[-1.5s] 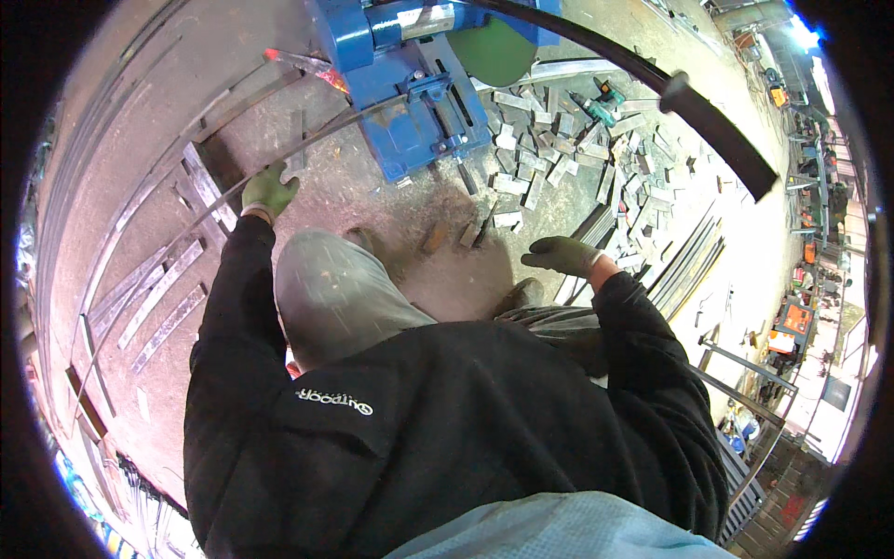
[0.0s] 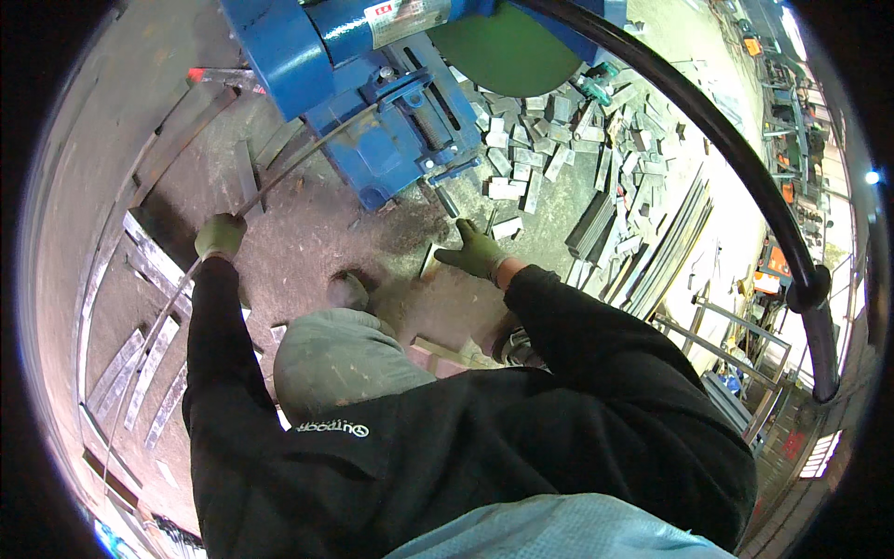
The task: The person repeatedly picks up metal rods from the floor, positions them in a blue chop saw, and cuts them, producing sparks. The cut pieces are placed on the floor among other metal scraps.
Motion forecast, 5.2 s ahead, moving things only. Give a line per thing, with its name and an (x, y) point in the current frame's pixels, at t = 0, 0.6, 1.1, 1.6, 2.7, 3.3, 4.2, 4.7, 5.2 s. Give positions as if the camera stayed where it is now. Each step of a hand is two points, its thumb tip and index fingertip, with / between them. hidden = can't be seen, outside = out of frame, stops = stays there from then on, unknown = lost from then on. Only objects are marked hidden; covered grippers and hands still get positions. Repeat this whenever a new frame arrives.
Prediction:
long flat metal bar: (230, 224) (229, 221) (255, 194) (216, 235) (245, 207) (246, 206) (243, 207) (250, 221) (301, 467)
left hand: (239, 215)/(231, 222) (241, 214)/(233, 221) (277, 183)/(262, 183) (228, 229)/(216, 232) (255, 201)/(244, 199) (257, 201)/(244, 201) (254, 201)/(244, 203) (261, 210)/(233, 184) (330, 268)/(305, 214)
right hand: (436, 256)/(461, 218) (453, 259)/(476, 231) (453, 265)/(473, 236) (477, 282)/(498, 261) (471, 291)/(487, 267) (441, 243)/(468, 214) (453, 203)/(452, 211) (541, 313)/(538, 272) (520, 342)/(520, 308)

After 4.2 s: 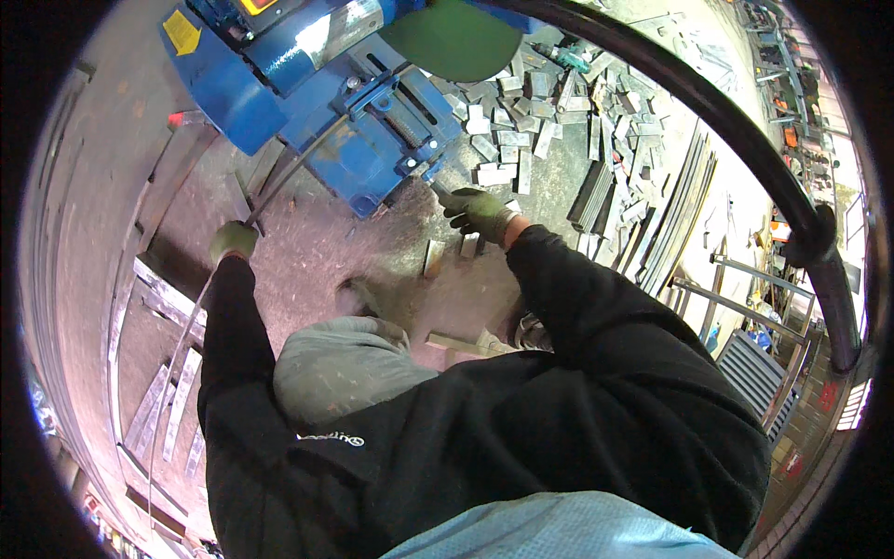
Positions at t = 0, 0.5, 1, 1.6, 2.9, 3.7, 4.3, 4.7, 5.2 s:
blue chop saw head with black lever: (328, 25) (328, 25) (328, 25) (385, 2) (375, 48) (376, 23) (385, 29) stops
long flat metal bar: (240, 235) (242, 241) (290, 332) stops
left hand: (252, 227)/(244, 230) (259, 235)/(228, 215) (316, 281)/(286, 234) (503, 336)/(504, 299) (519, 349)/(532, 314) (532, 372)/(546, 328) (538, 374)/(556, 320) (531, 374)/(546, 319) (535, 375)/(547, 330)
right hand: (441, 197)/(443, 205) (537, 295)/(532, 254) (518, 328)/(516, 292) unknown

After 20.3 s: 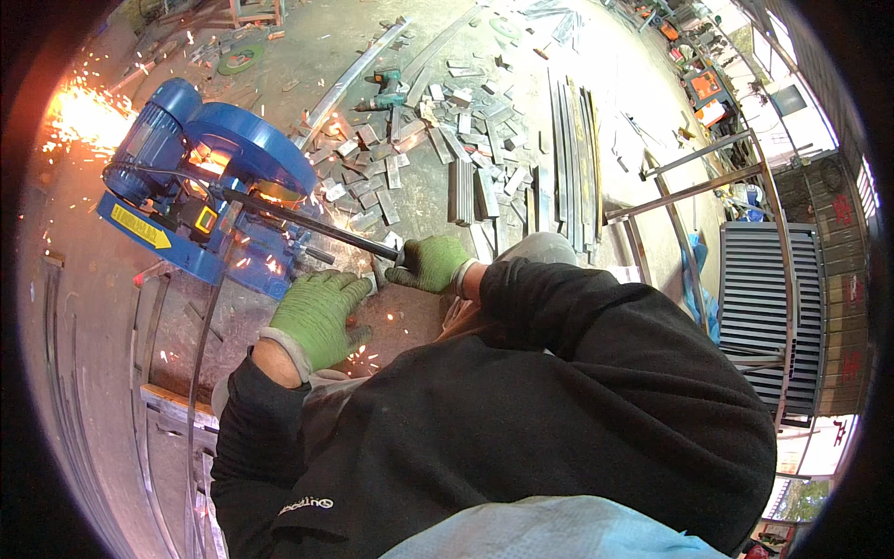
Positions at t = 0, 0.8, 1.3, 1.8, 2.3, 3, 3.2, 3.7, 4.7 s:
blue chop saw head with black lever: (219, 179) (220, 180) (220, 180) (220, 180) (222, 181) (223, 182) (223, 182) (224, 183) (164, 191)
right hand: (389, 277)/(412, 263) (389, 279)/(414, 264) (390, 279)/(414, 265) (389, 279)/(412, 264) (390, 280)/(412, 266) (390, 281)/(412, 266) (390, 281)/(412, 266) (392, 281)/(414, 267) (269, 153)/(333, 122)

